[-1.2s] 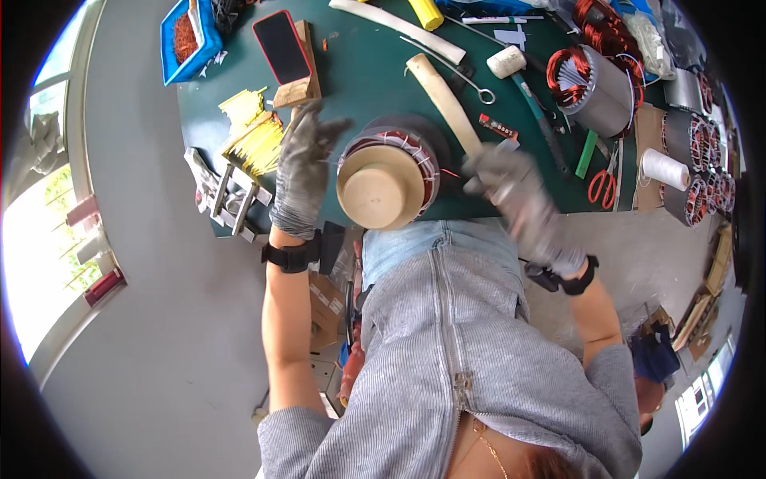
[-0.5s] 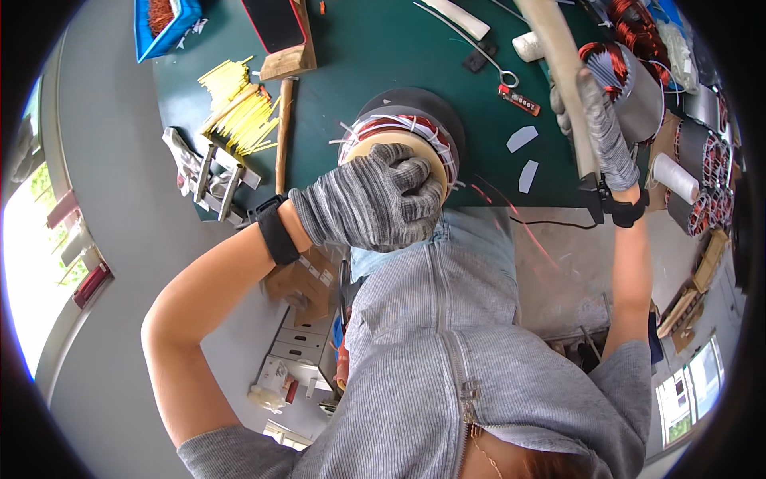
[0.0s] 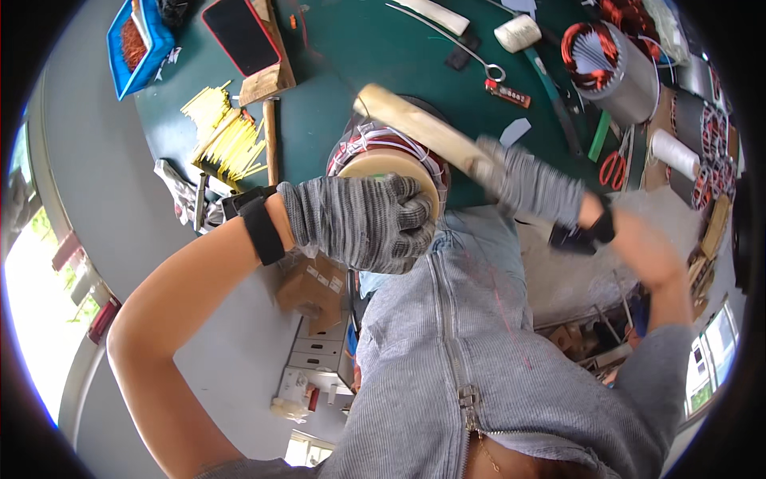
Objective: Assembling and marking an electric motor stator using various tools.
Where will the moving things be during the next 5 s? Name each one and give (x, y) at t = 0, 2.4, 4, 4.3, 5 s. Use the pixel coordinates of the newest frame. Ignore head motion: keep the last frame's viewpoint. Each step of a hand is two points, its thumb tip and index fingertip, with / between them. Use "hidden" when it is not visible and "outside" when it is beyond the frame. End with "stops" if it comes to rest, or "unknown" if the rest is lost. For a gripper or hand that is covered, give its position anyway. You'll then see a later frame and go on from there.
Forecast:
wound stator with white lacing: (393, 146) (400, 164) (399, 136) (394, 134) (388, 137)
long cream tapping bar: (433, 134) (467, 149) (557, 118) (549, 124) (469, 171)
left hand: (390, 240)/(409, 229) (410, 240)/(429, 226) (423, 203)/(425, 168) (424, 184)/(408, 153) (426, 199)/(391, 154)
right hand: (489, 154)/(487, 136) (505, 180)/(502, 168) (529, 150)/(515, 144) (529, 145)/(514, 144) (489, 177)/(483, 155)

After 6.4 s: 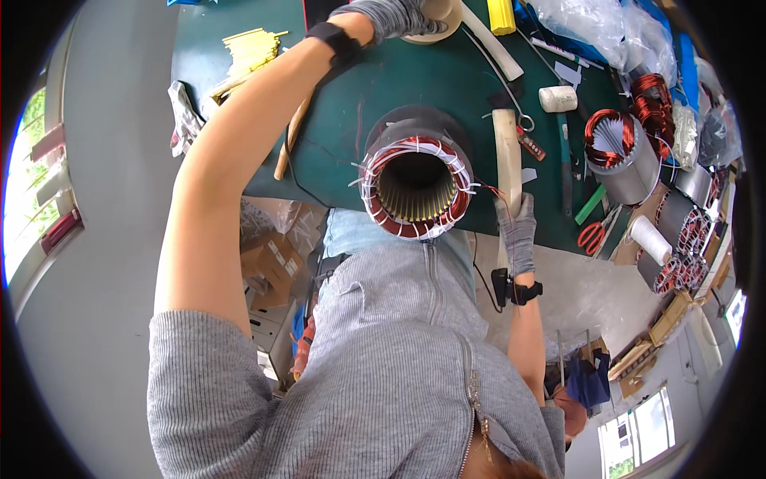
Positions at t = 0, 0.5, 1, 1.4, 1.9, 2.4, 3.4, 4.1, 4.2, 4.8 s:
wound stator with white lacing: (416, 175) (423, 168) (416, 174) (416, 174) (434, 174) (446, 188) (405, 166) (418, 169) (418, 169) (410, 166)
long cream tapping bar: (509, 174) (508, 122) (483, 113) (467, 108) (477, 127) stops
black metal wire scraper: hidden hidden hidden hidden hidden hidden hidden (549, 207) (543, 215) (492, 253)
left hand: (438, 15)/outside (368, 163)/(362, 129) (314, 174)/(309, 151) (296, 324)/(203, 333) (448, 180)/(446, 156) (384, 254)/(374, 206) (424, 216)/(420, 201) (444, 199)/(436, 185) (453, 174)/(440, 164) (458, 199)/(470, 188)
right hand: (496, 199)/(511, 194) (530, 183)/(543, 140) (513, 167)/(515, 119) (467, 173)/(475, 121) (573, 279)/(558, 276) (540, 196)/(541, 195) (523, 29)/(522, 28) (575, 223)/(547, 173) (579, 225)/(539, 182) (489, 250)/(492, 222)

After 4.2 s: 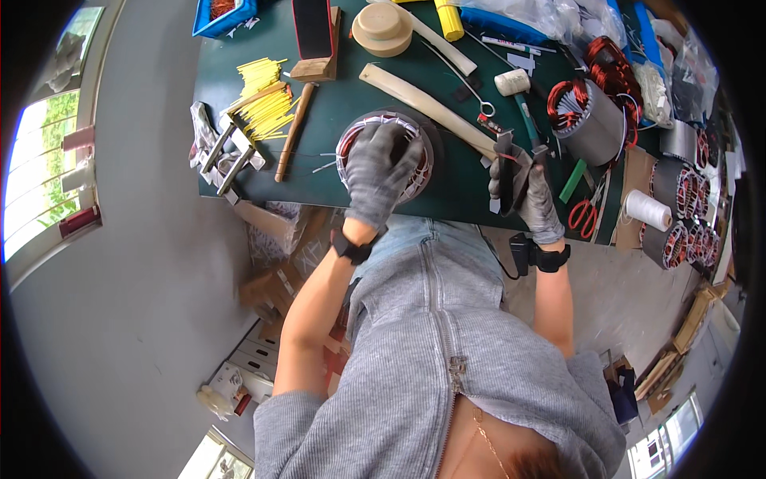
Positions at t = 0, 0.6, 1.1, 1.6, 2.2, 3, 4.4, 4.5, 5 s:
black metal wire scraper: (507, 174) (470, 226) (465, 238) (475, 252) (463, 240) (447, 209) (458, 213) (466, 225) (465, 252)
left hand: (414, 146)/(404, 141) (426, 173)/(435, 161) (422, 190)/(443, 171) (417, 201)/(438, 180) (411, 196)/(439, 178) (411, 193)/(437, 175) (418, 199)/(440, 181) stops
right hand: (542, 170)/(501, 148) (465, 220)/(466, 198) (449, 206)/(456, 203) (458, 217)/(459, 209) (444, 204)/(449, 200) (443, 207)/(452, 194) (451, 217)/(462, 206) (448, 213)/(460, 203) (454, 211)/(453, 213)

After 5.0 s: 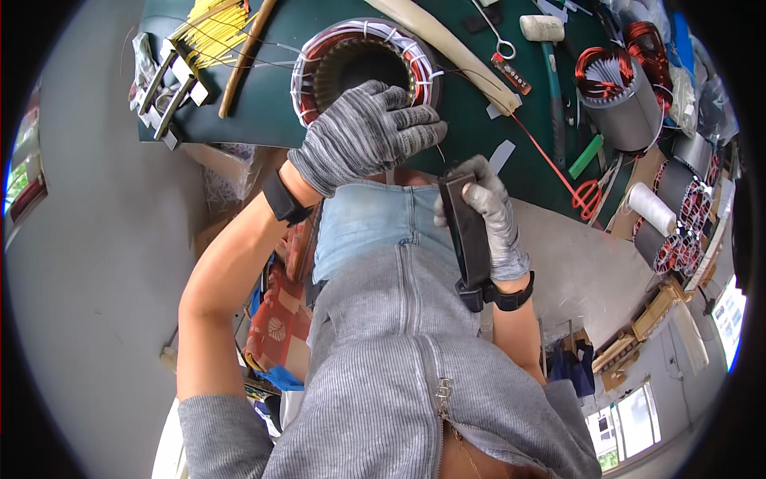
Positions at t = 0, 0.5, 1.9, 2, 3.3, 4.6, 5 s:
black metal wire scraper: (467, 230) (466, 215) (489, 222) (490, 222) (491, 238) (480, 207) (468, 180)
left hand: (404, 147)/(439, 126) (398, 147)/(435, 124) (400, 227)/(435, 220) (406, 203)/(435, 191) (429, 166)/(458, 151) (434, 158)/(452, 146) (427, 157)/(451, 144)
right hand: (459, 172)/(455, 173) (445, 177)/(465, 169) (477, 221)/(503, 189) (478, 224)/(502, 185) (475, 189)/(482, 181) (461, 189)/(478, 170) (457, 183)/(478, 170)

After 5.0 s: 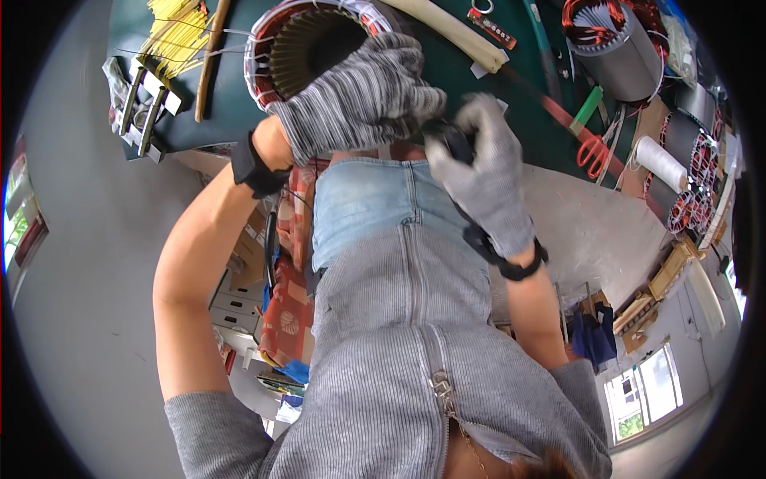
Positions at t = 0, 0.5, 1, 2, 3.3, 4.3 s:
wound stator with white lacing: (321, 54) (327, 57) (328, 55) (324, 54) (382, 71) (332, 60)
black metal wire scraper: (455, 146) (478, 170) (476, 199) (455, 133) (472, 180) (467, 191)
left hand: (407, 127)/(431, 109) (407, 123)/(430, 106) (412, 129)/(436, 116) (403, 122)/(435, 101) outside (437, 126)/(446, 116)
right hand: (444, 151)/(465, 134) (449, 155)/(472, 139) (475, 131)/(445, 142) (443, 139)/(468, 129) (465, 151)/(479, 134) (456, 139)/(465, 131)

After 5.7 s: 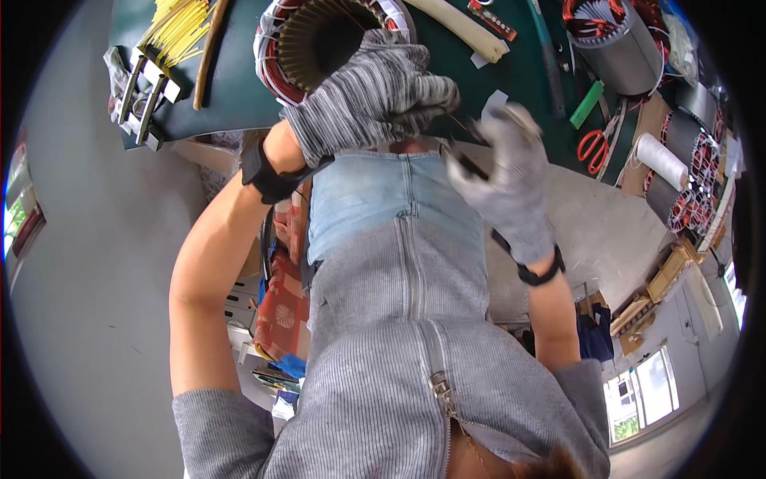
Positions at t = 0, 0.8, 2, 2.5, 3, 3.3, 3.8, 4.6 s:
black metal wire scraper: (472, 162) (491, 183) (488, 202) (471, 168) (462, 179) (456, 143) (465, 183) (489, 206)
left hand: (433, 118)/(443, 103) (424, 125)/(445, 110) (411, 125)/(435, 112) (412, 123)/(437, 106) (413, 125)/(439, 110) (413, 123)/(438, 107) (422, 115)/(443, 101) (299, 48)/(281, 13)
right hand: (466, 146)/(482, 133) (459, 154)/(482, 139) (456, 154)/(473, 142) (450, 151)/(468, 122) (446, 131)/(463, 125) (441, 143)/(464, 118) (451, 137)/(465, 120) (489, 169)/(486, 152)

